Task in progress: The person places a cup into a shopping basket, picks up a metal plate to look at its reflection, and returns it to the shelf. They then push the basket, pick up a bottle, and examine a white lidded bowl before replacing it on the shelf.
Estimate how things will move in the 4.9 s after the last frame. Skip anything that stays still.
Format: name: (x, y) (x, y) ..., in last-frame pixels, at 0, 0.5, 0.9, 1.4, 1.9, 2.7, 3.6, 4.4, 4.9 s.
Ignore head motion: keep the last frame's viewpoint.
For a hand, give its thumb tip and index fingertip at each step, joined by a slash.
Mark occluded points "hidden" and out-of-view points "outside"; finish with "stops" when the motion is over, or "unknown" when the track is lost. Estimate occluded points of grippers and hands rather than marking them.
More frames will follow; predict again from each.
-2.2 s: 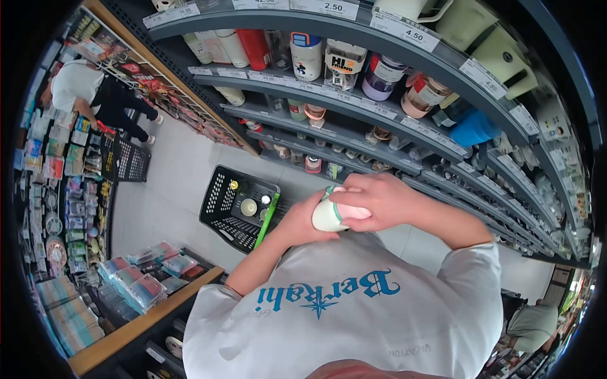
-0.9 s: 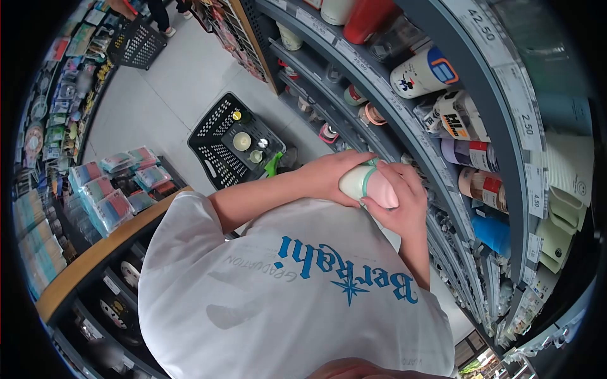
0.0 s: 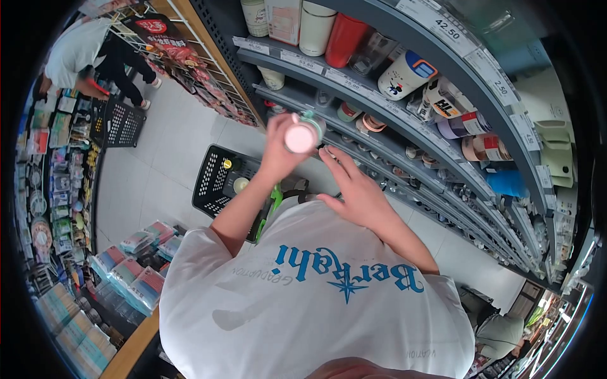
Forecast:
pale bottle with pink cap: (303, 135) (285, 99) (293, 91) (298, 86) (301, 88) stops
black shopping basket with green handle: (230, 188) (230, 188) (230, 188) (230, 188) (230, 188) (230, 188) (238, 188) (259, 198) (281, 215)
left hand: (312, 150)/(297, 118) (295, 114)/(278, 86) (298, 105)/(289, 80) (299, 96)/(293, 74) (304, 87)/(298, 69) (298, 87)/(290, 81) (279, 203)/(267, 207) (297, 234)/(286, 234) (322, 244)/(311, 243)
right hand: (326, 198)/(327, 153) (348, 202)/(355, 174) (354, 206)/(361, 183) (355, 207)/(360, 188) (353, 205)/(358, 186) (354, 203)/(357, 184) (391, 197)/(386, 182) (402, 233)/(399, 220) (390, 279)/(390, 270)

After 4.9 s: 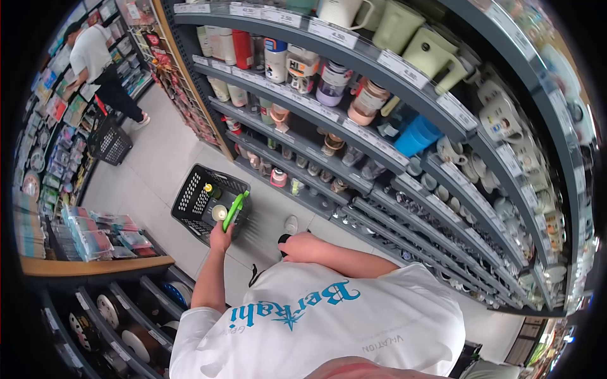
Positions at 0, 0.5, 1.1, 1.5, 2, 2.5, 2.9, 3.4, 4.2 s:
black shopping basket with green handle: (211, 203) (227, 214) (237, 214) stops
left hand: (233, 225)/(225, 225) (251, 233)/(244, 230) (359, 250)/(360, 236) (389, 253)/(390, 245) (382, 252)/(385, 247) (373, 246)/(377, 239) (374, 243)/(377, 236) (381, 245)/(384, 239) (372, 244)/(375, 237)
right hand: (287, 261)/(289, 251) (319, 281)/(321, 272) (385, 265)/(386, 258) (434, 259)/(433, 257) (482, 236)/(486, 233) (506, 217)/(511, 213) (500, 210)/(510, 204) (501, 204)/(510, 199) (491, 196)/(501, 183)

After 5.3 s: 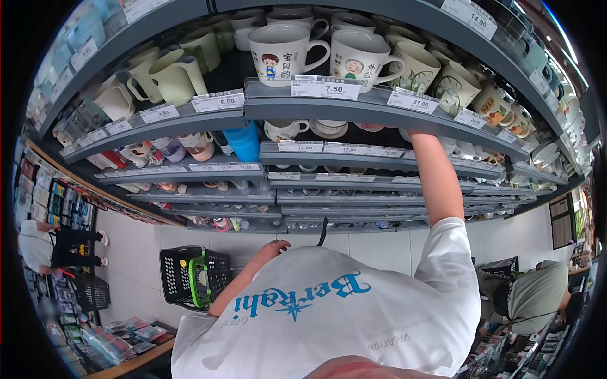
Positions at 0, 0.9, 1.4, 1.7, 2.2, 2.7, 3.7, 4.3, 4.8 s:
white ceramic bowl: hidden (380, 132) (359, 143) (340, 161) (292, 218) (269, 227) (217, 244) (224, 249) (221, 252)
white ceramic lid with knob: hidden hidden (371, 139) (353, 156) (295, 211) (265, 222) (227, 213) (207, 251) (207, 255)
left hand: (287, 255)/(289, 245) (290, 256)/(292, 246) (288, 227)/(288, 218) (288, 218)/(291, 207) (275, 196)/(307, 194) (256, 205)/(282, 200) (197, 232)/(215, 227) (209, 233)/(229, 230) (205, 233)/(224, 230)
right hand: (368, 116)/(376, 95) (371, 136)/(380, 119) (359, 150)/(366, 123) (344, 175)/(347, 134) (295, 234)/(282, 195) (278, 255)/(250, 207) (229, 200)/(222, 195) (211, 248)/(206, 242) (209, 257)/(205, 250)

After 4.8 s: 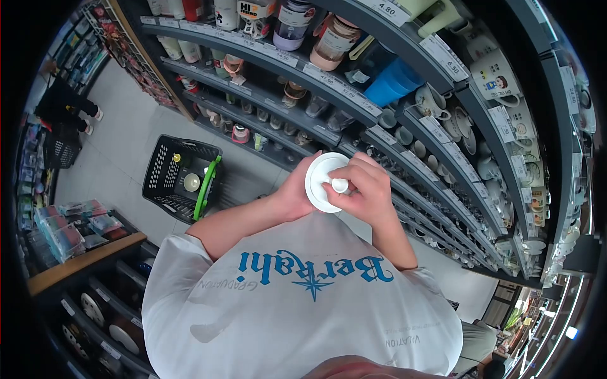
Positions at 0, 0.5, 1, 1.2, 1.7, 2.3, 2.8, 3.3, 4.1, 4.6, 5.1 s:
white ceramic lid with knob: (333, 183) (337, 177) (367, 175) (336, 192) (333, 184) (332, 179) (343, 175) (384, 166) (330, 180) (333, 176) (328, 179)
right hand: (330, 186)/(339, 178) (332, 179)/(341, 172) (362, 176)/(374, 171) (334, 189)/(346, 185) (329, 181)/(341, 177) (329, 179)/(339, 175) (340, 172)/(349, 170) (389, 161)/(395, 157) (328, 181)/(336, 174) (330, 176)/(338, 170) (329, 176)/(332, 170)

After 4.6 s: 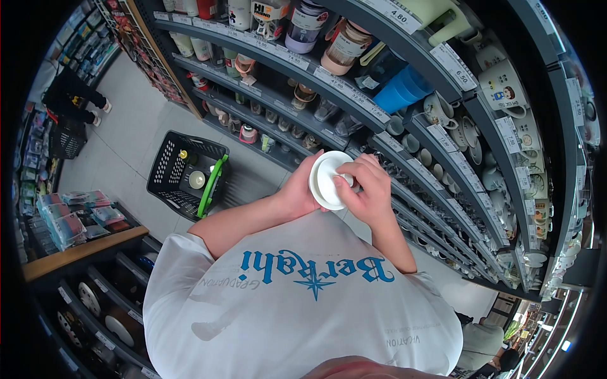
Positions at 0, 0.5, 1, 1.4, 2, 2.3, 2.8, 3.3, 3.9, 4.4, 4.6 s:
white ceramic bowl: (329, 180) (328, 179) (332, 178) (339, 183) (383, 199) (409, 206) (441, 217) (455, 219) (452, 218) (444, 216) (445, 216)
white ceramic lid with knob: (340, 180) (335, 182) (357, 182) (362, 179) (399, 197) (427, 206) (457, 218) (468, 221) (470, 216) (474, 214) (469, 221)
left hand: (316, 154)/(344, 163) (316, 154)/(344, 161) (317, 152)/(345, 165) (329, 155)/(356, 166) (380, 176)/(400, 189) (408, 186)/(422, 198) (443, 198)/(450, 210) (458, 204)/(463, 211) (454, 201)/(459, 206) (443, 196)/(450, 206) (443, 198)/(450, 207)
right hand: (337, 180)/(345, 174) (335, 180)/(339, 174) (370, 167)/(360, 166) (362, 179)/(371, 171) (394, 199)/(405, 194) (421, 208)/(433, 205) (452, 219)/(461, 217) (464, 223)/(471, 221) (464, 218)/(475, 216) (474, 216)/(481, 213) (467, 222)/(476, 218)

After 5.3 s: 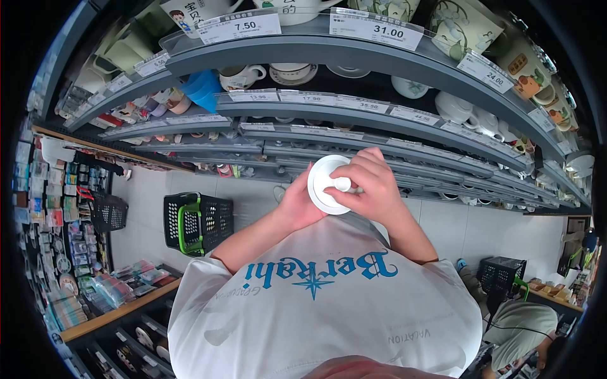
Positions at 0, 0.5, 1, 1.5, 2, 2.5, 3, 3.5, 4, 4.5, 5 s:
white ceramic bowl: (331, 186) (332, 186) (330, 180) (332, 177) (338, 177) (353, 157) (360, 135) (362, 120) (356, 97) (357, 80) (355, 72)
white ceramic lid with knob: (337, 183) (338, 184) (330, 177) (336, 173) (341, 174) (356, 151) (368, 130) (364, 112) (358, 82) (358, 71) hidden
left hand: (309, 163)/(345, 165) (313, 164)/(348, 165) (307, 163)/(342, 161) (309, 160)/(341, 156) (317, 164)/(347, 159) (321, 139)/(330, 116) (338, 151)/(341, 130) (336, 134)/(338, 116) (336, 104)/(333, 88) (342, 84)/(337, 69) (353, 65)/(344, 50)
right hand: (333, 193)/(341, 179) (332, 195)/(338, 170) (338, 207)/(351, 148) (338, 204)/(339, 176) (340, 201)/(345, 175) (351, 183)/(361, 151) (358, 163)/(375, 128) (362, 147)/(394, 106) (372, 121)/(390, 99) (367, 104)/(379, 78) (372, 84)/(372, 65)

